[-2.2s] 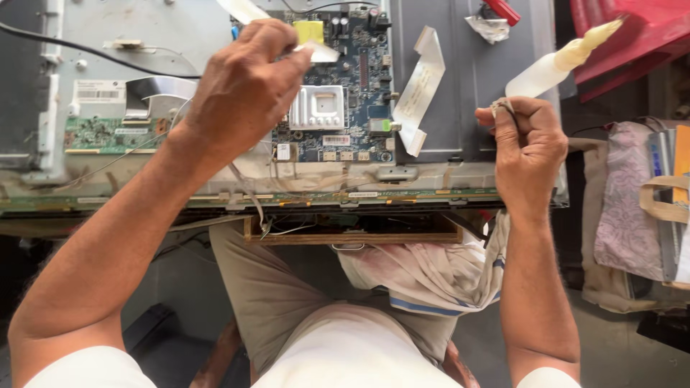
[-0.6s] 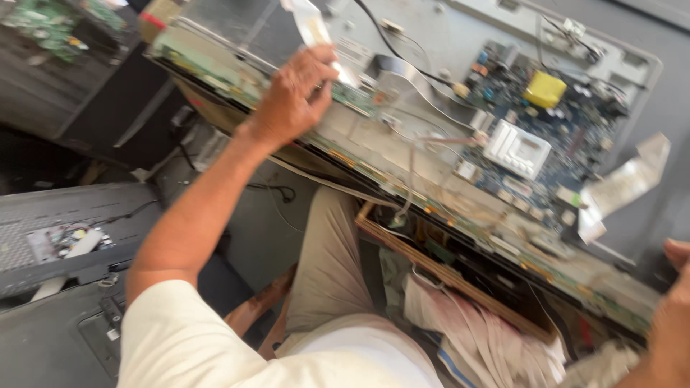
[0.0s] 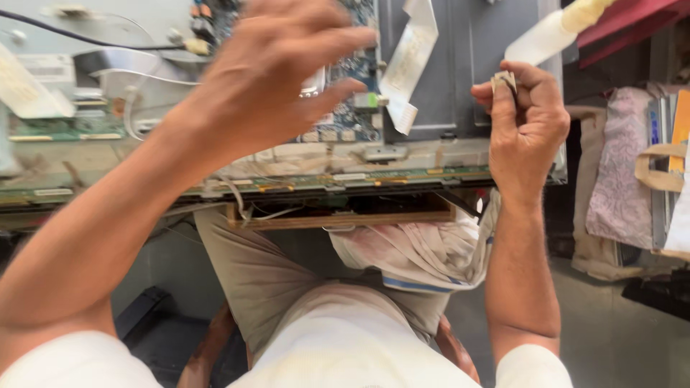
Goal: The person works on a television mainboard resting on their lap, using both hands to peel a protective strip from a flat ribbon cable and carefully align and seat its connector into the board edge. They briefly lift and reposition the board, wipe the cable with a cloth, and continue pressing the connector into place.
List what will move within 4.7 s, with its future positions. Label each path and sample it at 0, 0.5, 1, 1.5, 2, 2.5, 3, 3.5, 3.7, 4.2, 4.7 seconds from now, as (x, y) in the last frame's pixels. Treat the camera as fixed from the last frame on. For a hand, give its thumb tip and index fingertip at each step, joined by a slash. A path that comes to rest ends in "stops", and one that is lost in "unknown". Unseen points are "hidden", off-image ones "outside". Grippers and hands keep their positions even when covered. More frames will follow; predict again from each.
white flat ribbon cable: (410, 60) (415, 60) (428, 52) (397, 73) (383, 72) (386, 68) (405, 61) stops
small grey folded cloth scrap: (503, 80) (506, 89) (499, 124) (481, 120) (464, 115) (515, 91) (492, 86) (475, 86) (473, 87) stops
left hand: (338, 90)/(347, 51) (395, 127)/(400, 102) (428, 126)/(442, 104) (419, 148)/(436, 127) (414, 132)/(438, 104) (417, 111)/(435, 88) (428, 110)/(451, 82) (428, 107)/(444, 83) stops
right hand: (502, 81)/(503, 72) (503, 91)/(511, 76) (491, 119)/(476, 108) (460, 127)/(447, 133) (470, 120)/(464, 128) (508, 93)/(509, 77) (492, 91)/(495, 91) (481, 90)/(484, 92) (479, 92)/(484, 91) (476, 91)/(481, 96) (474, 90)/(480, 96)

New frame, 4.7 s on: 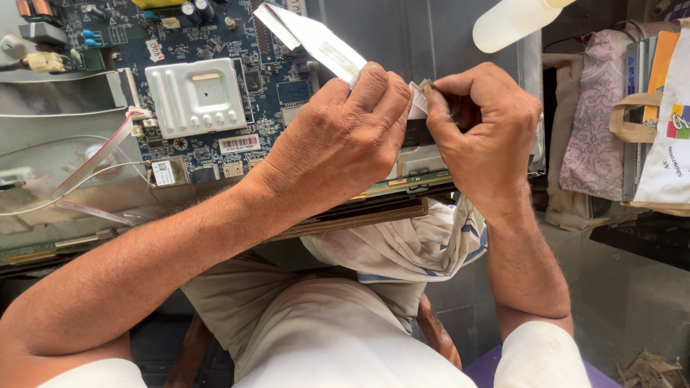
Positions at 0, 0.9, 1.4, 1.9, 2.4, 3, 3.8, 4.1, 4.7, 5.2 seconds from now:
white flat ribbon cable: (341, 59) (340, 62) (338, 64) (328, 63) (329, 65) stops
small grey folded cloth scrap: (426, 85) (428, 70) (436, 93) (436, 92) (430, 92) (431, 89) (430, 93) stops
left hand: (376, 119)/(390, 88) (374, 123)/(381, 99) (369, 121)/(387, 95) (365, 120)/(374, 102) (363, 121)/(372, 104) (364, 124)/(374, 104) (365, 127)/(372, 109) (363, 131)/(370, 110) stops
right hand: (431, 89)/(438, 97) (430, 76)/(437, 81) (442, 96)/(447, 95) (440, 95)/(447, 98) (436, 94)/(444, 98) stops

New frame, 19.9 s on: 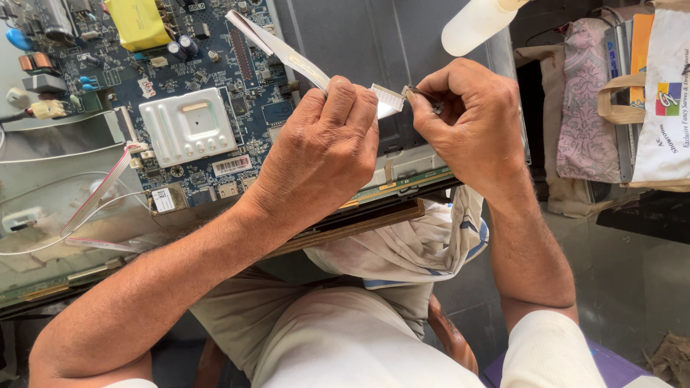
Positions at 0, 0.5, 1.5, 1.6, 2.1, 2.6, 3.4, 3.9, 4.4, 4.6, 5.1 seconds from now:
white flat ribbon cable: (307, 69) (308, 70) (307, 68) (308, 68) (308, 68) (307, 69) (311, 68) (323, 62) stops
small grey folded cloth scrap: (408, 92) (409, 93) (411, 86) (410, 88) (409, 84) (408, 85) (406, 79) (392, 81) stops
right hand: (413, 96)/(422, 97) (414, 96)/(425, 98) (412, 92)/(422, 93) (413, 91)/(423, 93) (412, 89)/(423, 91) (411, 91)/(422, 92) (411, 84)/(418, 87) (399, 84)/(407, 85) stops

